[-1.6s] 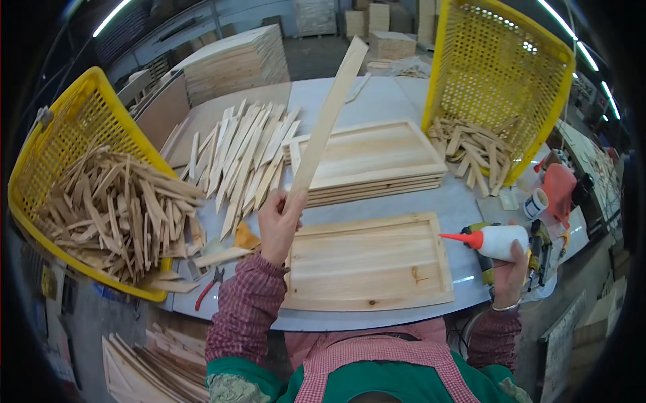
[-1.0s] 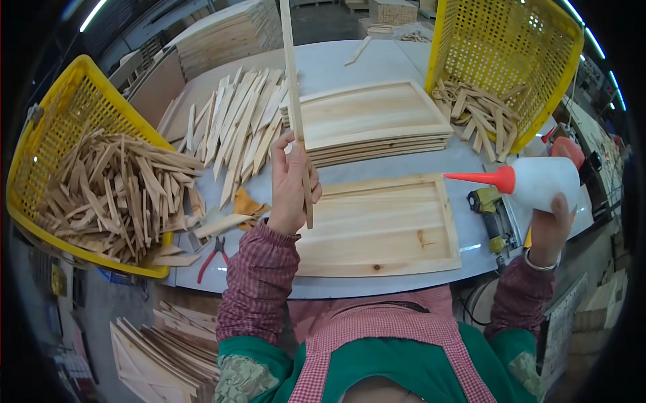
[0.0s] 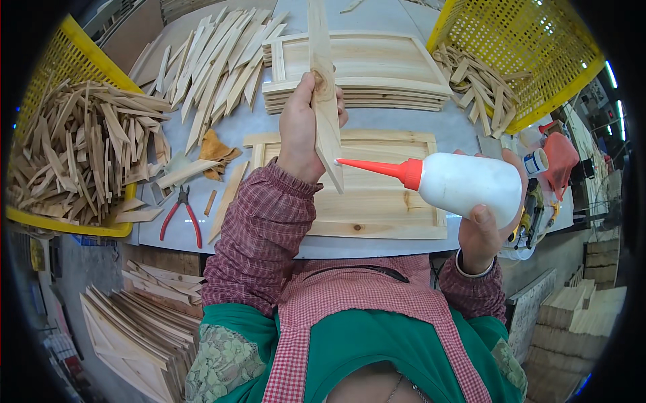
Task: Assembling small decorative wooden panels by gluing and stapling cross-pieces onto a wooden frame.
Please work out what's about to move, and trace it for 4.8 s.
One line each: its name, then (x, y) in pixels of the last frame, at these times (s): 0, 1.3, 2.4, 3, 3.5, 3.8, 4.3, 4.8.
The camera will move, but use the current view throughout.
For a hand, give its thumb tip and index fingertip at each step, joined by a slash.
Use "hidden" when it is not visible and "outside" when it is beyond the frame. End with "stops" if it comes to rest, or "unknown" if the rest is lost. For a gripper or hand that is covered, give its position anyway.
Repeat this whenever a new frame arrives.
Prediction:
white glue bottle with red nozzle: (462, 185) (505, 82) (462, 161) (451, 165) (463, 166) stops
long wooden strip with pointed ends: (323, 86) (370, 101) (348, 166) (350, 169) (348, 183) stops
left hand: (310, 73)/(333, 76) (343, 123)/(375, 124) (291, 194)/(299, 176) (314, 190)/(324, 174) (331, 195)/(332, 179) (331, 198)/(333, 181) (275, 189)/(267, 173) (229, 195)/(221, 182)
right hand: (478, 207)/(506, 149) (509, 90)/(538, 76) (482, 165)/(470, 155) (472, 167)/(457, 157) (479, 166)/(465, 154) stops

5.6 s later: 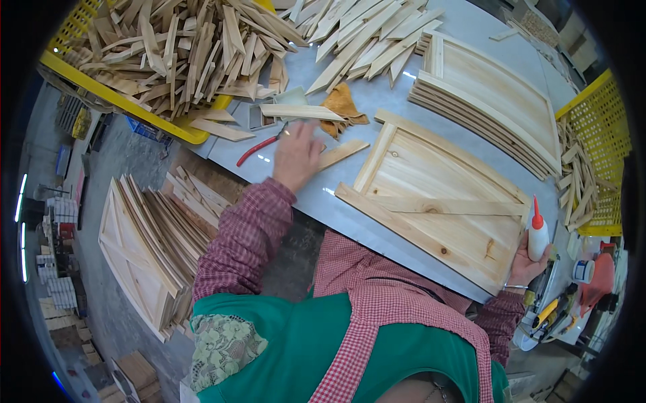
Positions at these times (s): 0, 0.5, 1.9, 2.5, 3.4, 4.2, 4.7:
white glue bottle with red nozzle: (538, 236) (537, 237) (533, 236) (560, 237) (521, 264) (557, 221) (566, 245)
short pale wooden strip: (301, 112) (313, 91) (392, 171) (414, 114) (455, 165) (473, 200) (453, 196)
left hand: (322, 145)/(320, 129) (301, 106)/(301, 89) (380, 164)/(378, 156) (417, 114)/(423, 103) (449, 129)/(464, 149) (471, 170)/(487, 173) (432, 199)/(453, 187)
right hand: (550, 243)/(542, 229) (550, 244)/(542, 230) (547, 245)/(538, 229) (575, 257)/(583, 239) (520, 285)/(559, 252) (561, 232)/(581, 224) (575, 259)/(573, 247)

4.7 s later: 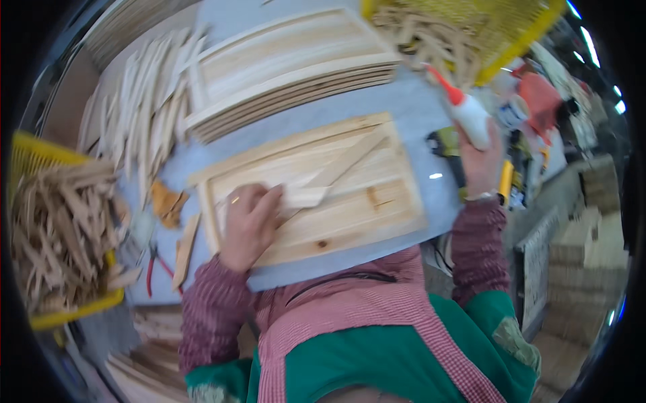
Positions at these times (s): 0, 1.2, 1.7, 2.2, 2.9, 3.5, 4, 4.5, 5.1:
white glue bottle with red nozzle: (470, 116) (412, 156) (431, 157) (503, 173) (506, 181) (536, 187) (583, 218) (523, 178) (500, 197)
short pale wooden strip: (283, 198) (264, 181) hidden hidden hidden hidden (252, 177) stops
short wooden strip with angled ends: hidden hidden (448, 72) (448, 72) (448, 86) (395, 91) (319, 139) (324, 141) (336, 144)
left hand: (274, 212)/(279, 190) (262, 185)/(266, 171) (252, 189)/(270, 172) (412, 95)/(432, 90) (441, 94)/(449, 87) (389, 75)/(396, 79) (295, 111)/(322, 116) (310, 115)/(329, 117) (327, 121)/(345, 113)
right hand: (492, 121)/(481, 110) (439, 149)/(422, 139) (457, 157)/(438, 143) (518, 185)/(501, 166) (521, 192)/(505, 174) (542, 202)/(550, 177) (573, 243)/(603, 192) (534, 173)/(515, 152) (486, 206)/(510, 163)

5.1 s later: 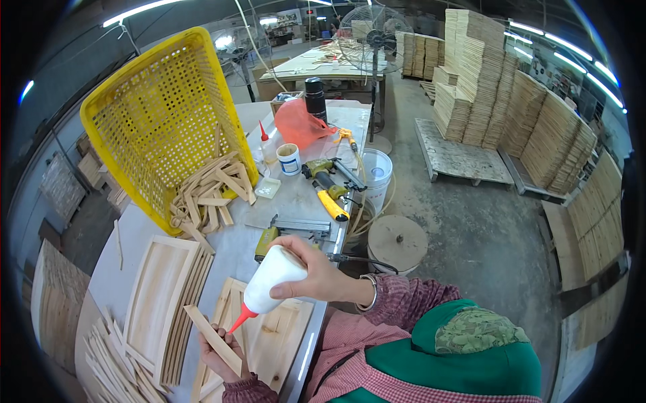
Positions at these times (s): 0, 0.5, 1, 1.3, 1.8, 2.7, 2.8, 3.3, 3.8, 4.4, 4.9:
white glue bottle with red nozzle: (272, 281) (273, 297) (277, 314) (274, 314) (244, 300) (294, 178) (300, 182) (294, 198) stops
short wooden strip with angled ends: (214, 340) (208, 340) (203, 349) (204, 347) (219, 353) (262, 342) (273, 342) (280, 336) (281, 330) (278, 336) (268, 340)
left hand: (201, 332)/(205, 318) (185, 330)/(198, 324) (179, 342)/(188, 333) (179, 342)/(189, 332) (199, 346)/(211, 337) (268, 353)/(256, 339) (280, 355)/(268, 340) (282, 349)/(276, 333) (282, 340)/(276, 324) (288, 338)/(279, 322) outside/(239, 401)
right hand: (273, 295)/(268, 246) (274, 321)/(261, 256) (274, 337)/(257, 272) (272, 340)/(255, 274) (242, 323)/(228, 270) (296, 167)/(297, 169) (301, 170)/(304, 173) (296, 201)/(296, 190) (303, 304)/(296, 298) (303, 307)/(297, 297) (303, 300)/(298, 294)

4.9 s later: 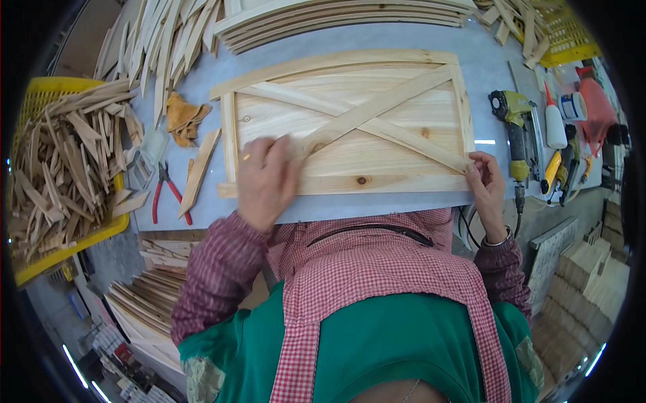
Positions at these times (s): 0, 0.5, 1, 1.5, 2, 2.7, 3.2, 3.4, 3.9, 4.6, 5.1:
olive-yellow pneumatic staple gun: (518, 129) (518, 129) (518, 128) (505, 95) (476, 98) (372, 139) (298, 178) (352, 155) (504, 189) (492, 192) (447, 153)
left hand: (293, 161)/(288, 140) (280, 169)/(270, 165) (282, 169)/(270, 164) (283, 169)/(273, 163) (284, 168)/(275, 163) (276, 189)/(257, 167) (281, 191)/(259, 167) (273, 195)/(254, 171) (351, 129)/(352, 104) unknown
right hand: (470, 167)/(472, 157) (471, 169)/(469, 158) (509, 149)/(530, 128) (496, 107)/(504, 121) (465, 112)/(480, 132) (371, 182)/(379, 171) (303, 215)/(311, 191) (350, 209)/(357, 187) (492, 207)/(491, 191) (476, 218)/(476, 213) (432, 193)/(436, 179)

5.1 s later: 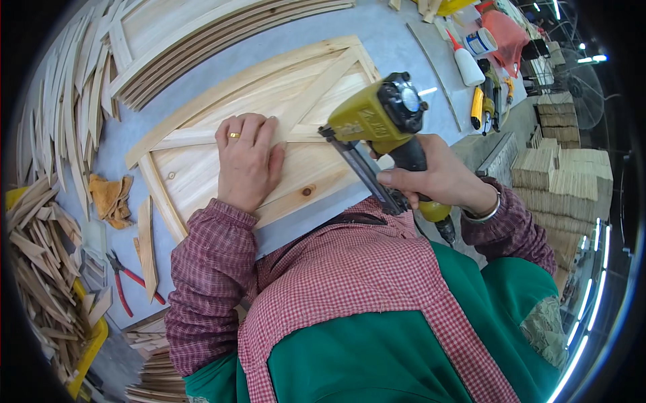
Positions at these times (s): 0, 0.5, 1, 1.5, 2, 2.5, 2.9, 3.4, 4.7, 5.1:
olive-yellow pneumatic staple gun: (386, 133) (356, 121) (324, 117) (266, 96) (197, 107) (347, 64) (369, 65) (362, 75) (431, 51) (434, 65)
left hand: (277, 146)/(275, 120) (272, 156)/(259, 125) (271, 165)/(247, 131) (190, 144)/(166, 121) (196, 145)/(170, 122) (259, 134)/(217, 103) (352, 128)/(289, 93) (343, 145)/(289, 116) (269, 89)/(245, 59) (209, 116)/(195, 104)
right hand: (383, 175)/(380, 160) (356, 172)/(352, 153) (328, 165)/(327, 148) (276, 151)/(273, 132) (212, 157)/(224, 142) (346, 87)/(328, 81) (377, 67)/(347, 65) (368, 74)/(338, 72) (418, 75)/(412, 74) (431, 80)/(447, 57)

